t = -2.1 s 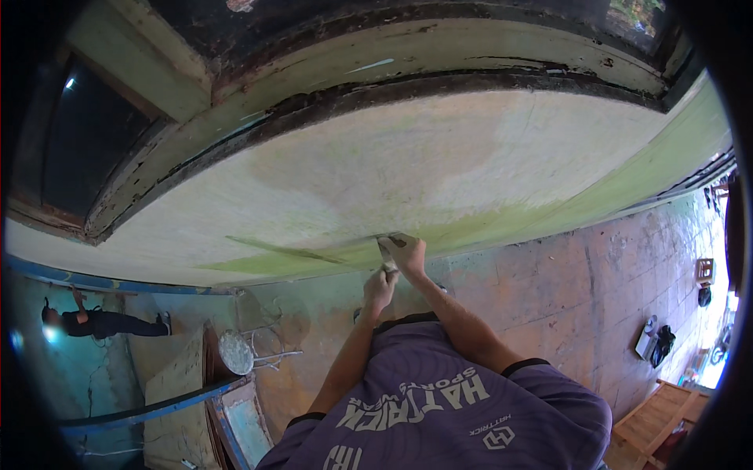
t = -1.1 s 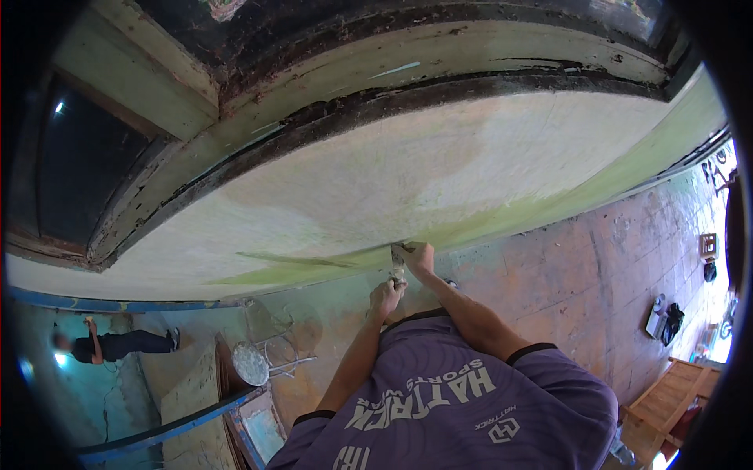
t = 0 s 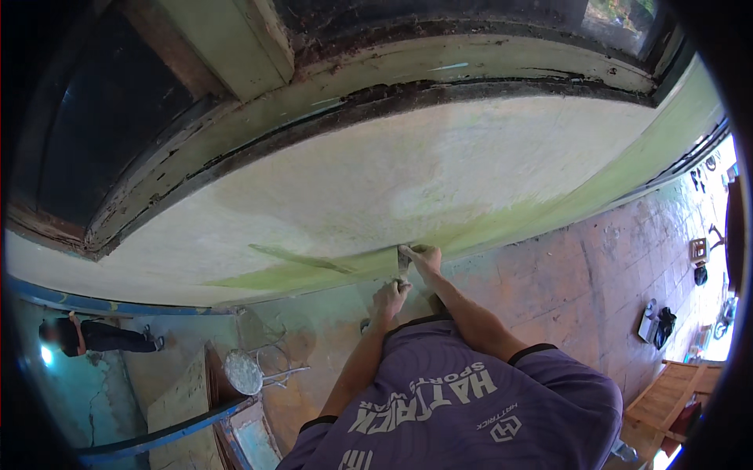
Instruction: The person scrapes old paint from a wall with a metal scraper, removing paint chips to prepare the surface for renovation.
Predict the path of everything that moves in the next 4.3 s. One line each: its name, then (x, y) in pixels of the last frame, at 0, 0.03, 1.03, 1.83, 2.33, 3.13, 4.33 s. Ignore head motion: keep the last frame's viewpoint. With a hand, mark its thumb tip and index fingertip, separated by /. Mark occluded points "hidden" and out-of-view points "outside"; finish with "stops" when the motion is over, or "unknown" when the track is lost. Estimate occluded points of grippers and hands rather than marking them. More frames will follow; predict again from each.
metal paint scraper: (402, 267) (402, 266) (394, 263) (413, 256) (418, 260) (424, 259) (423, 258)
left hand: (409, 281)/(396, 282) (408, 282)/(396, 283) (402, 278)/(391, 279) (423, 272)/(411, 275) (423, 276)/(410, 277) (431, 277)/(417, 277) (436, 281)/(426, 283)
right hand: (401, 246)/(407, 247) (401, 247)/(407, 248) (391, 244)/(399, 245) (414, 238)/(421, 241) (414, 240)/(421, 243) (424, 238)/(432, 243) (423, 242)/(427, 251)

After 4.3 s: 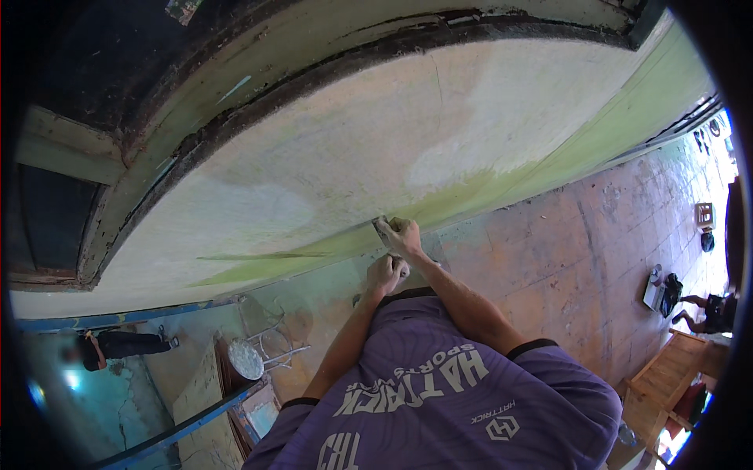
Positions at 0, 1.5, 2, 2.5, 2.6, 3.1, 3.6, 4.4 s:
metal paint scraper: (387, 239) (423, 279) (371, 286) (271, 253) (267, 258) (268, 273) (246, 277) (234, 277)
piece of sandpaper: hidden (271, 230) (267, 290) (299, 379) (294, 380) (267, 359) (252, 360) (230, 346)
left hand: (404, 261)/(395, 263) (291, 237)/(261, 227) (289, 301)/(270, 284) (309, 383)/(300, 374) (304, 383)/(295, 374) (275, 363)/(270, 356) (253, 361)/(249, 353) (230, 352)/(226, 342)
right hand: (381, 224)/(389, 232) (411, 267)/(415, 274) (363, 283)/(366, 285) (272, 256)/(277, 252) (270, 260)/(274, 258) (263, 276)/(262, 272) (245, 282)/(246, 280) (231, 276)/(237, 276)

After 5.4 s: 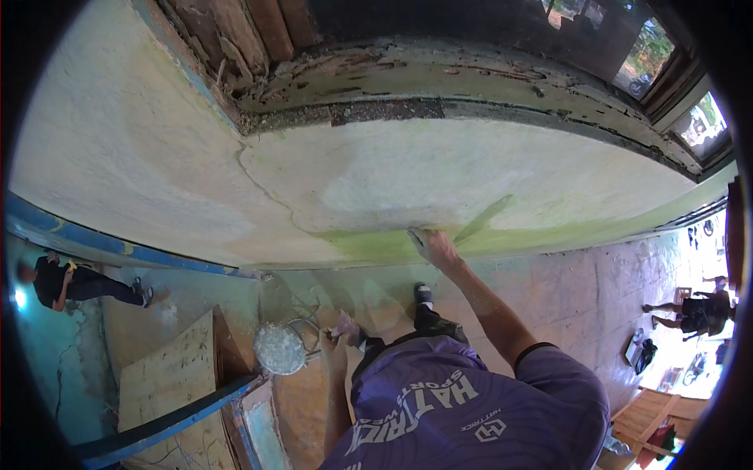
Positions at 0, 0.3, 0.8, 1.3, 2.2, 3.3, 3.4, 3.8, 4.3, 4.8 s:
metal paint scraper: (419, 241) (413, 242) (416, 242) (404, 243) (402, 240) (358, 230) (340, 229) (356, 226) (399, 314) (419, 309)
piece of sandpaper: (345, 327) (344, 325) (340, 334) (340, 339) (328, 344) (316, 364) (316, 359) (311, 351) (311, 340) (272, 250)
left hand: (346, 334)/(337, 329) (346, 335)/(336, 333) (342, 340)/(331, 336) (341, 341)/(330, 335) (331, 350)/(320, 346) (318, 369)/(311, 369) (316, 365)/(309, 364) (307, 357)/(302, 352) (304, 343)/(298, 332) (286, 263)/(273, 249)
right hand: (408, 236)/(409, 230) (406, 241)/(407, 234) (405, 239)/(405, 231) (397, 238)/(398, 231) (390, 241)/(391, 234) (352, 230)/(352, 227) (345, 230)/(348, 228) (349, 223)/(354, 219) (387, 291)/(382, 298) (412, 287)/(409, 293)

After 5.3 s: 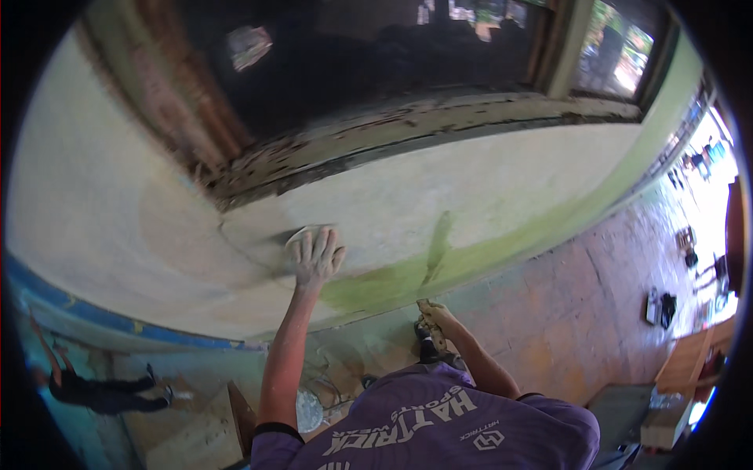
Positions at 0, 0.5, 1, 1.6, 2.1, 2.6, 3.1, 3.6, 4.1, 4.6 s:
metal paint scraper: (432, 324) (442, 328) (429, 328) (404, 287) (363, 245) (359, 267) (349, 282) (347, 290) (329, 295) (373, 287)
piece of sandpaper: (308, 236) (327, 246) (264, 225) (289, 225) (334, 368) (324, 385) (314, 373) (332, 392) (348, 388) (362, 332)
left hand: (340, 248)/(328, 228) (353, 252)/(343, 234) (310, 233)/(291, 212) (319, 237)/(330, 222) (335, 369)/(332, 357) (322, 386)/(318, 378) (315, 375)/(312, 365) (331, 394)/(327, 386) (335, 394)/(327, 387) (369, 333)/(363, 324)
right hand: (421, 306)/(419, 310) (435, 314)/(432, 315) (419, 320)/(415, 320) (393, 272)/(392, 282) (354, 225)/(352, 243) (354, 247)/(357, 264) (351, 283)/(358, 283) (350, 292)/(353, 289) (323, 297)/(328, 296) (367, 280)/(376, 286)

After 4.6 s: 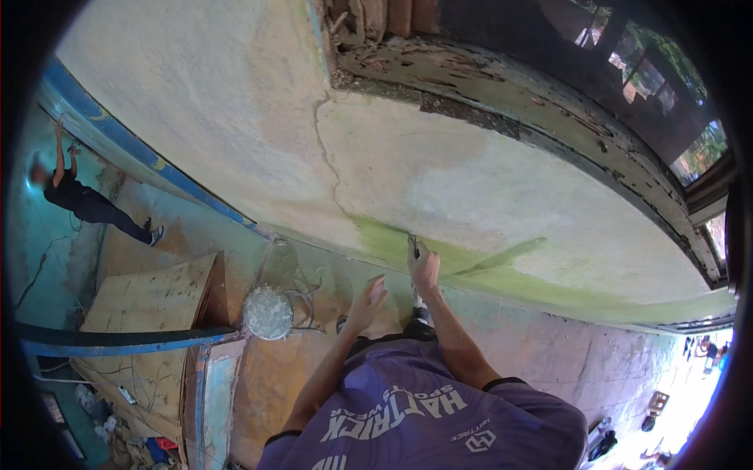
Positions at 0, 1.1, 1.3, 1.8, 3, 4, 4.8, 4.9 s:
metal paint scraper: (414, 251) (394, 256) (390, 252) (393, 256) (392, 256) (368, 247) stops
left hand: (383, 292)/(381, 280) (397, 283)/(389, 281) (395, 279)/(385, 275) (396, 278)/(385, 276) (393, 281)/(393, 275) (366, 266)/(363, 266) stops
right hand: (412, 241)/(417, 252) (396, 239)/(399, 249) (395, 237)/(398, 246) (397, 237)/(400, 243) (405, 245)/(394, 255) (374, 231)/(365, 246) stops

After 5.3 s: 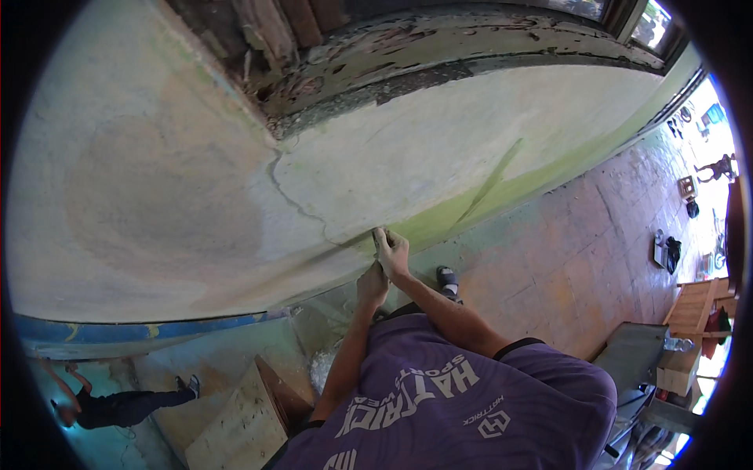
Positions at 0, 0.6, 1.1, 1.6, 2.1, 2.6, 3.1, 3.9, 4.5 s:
metal paint scraper: (380, 248) (397, 243) (409, 242) (410, 242) (411, 242) (414, 239) (422, 237) (430, 236) (430, 231)
piece of sandpaper: hidden hidden hidden hidden hidden hidden hidden (420, 343) (465, 362)
left hand: (387, 269)/(382, 270) (401, 262)/(395, 265) (418, 261)/(412, 265) (418, 258)/(411, 257) (418, 258)/(412, 259) (421, 251)/(415, 253) (431, 257)/(432, 263) (416, 341)/(419, 341) (461, 361)/(464, 361)
right hand: (377, 231)/(380, 247) (397, 225)/(399, 241) (407, 224)/(409, 233) (409, 224)/(414, 232) (411, 223)/(416, 231) (413, 221)/(415, 226) (417, 228)/(417, 239) (426, 219)/(430, 233) (426, 212)/(429, 227)

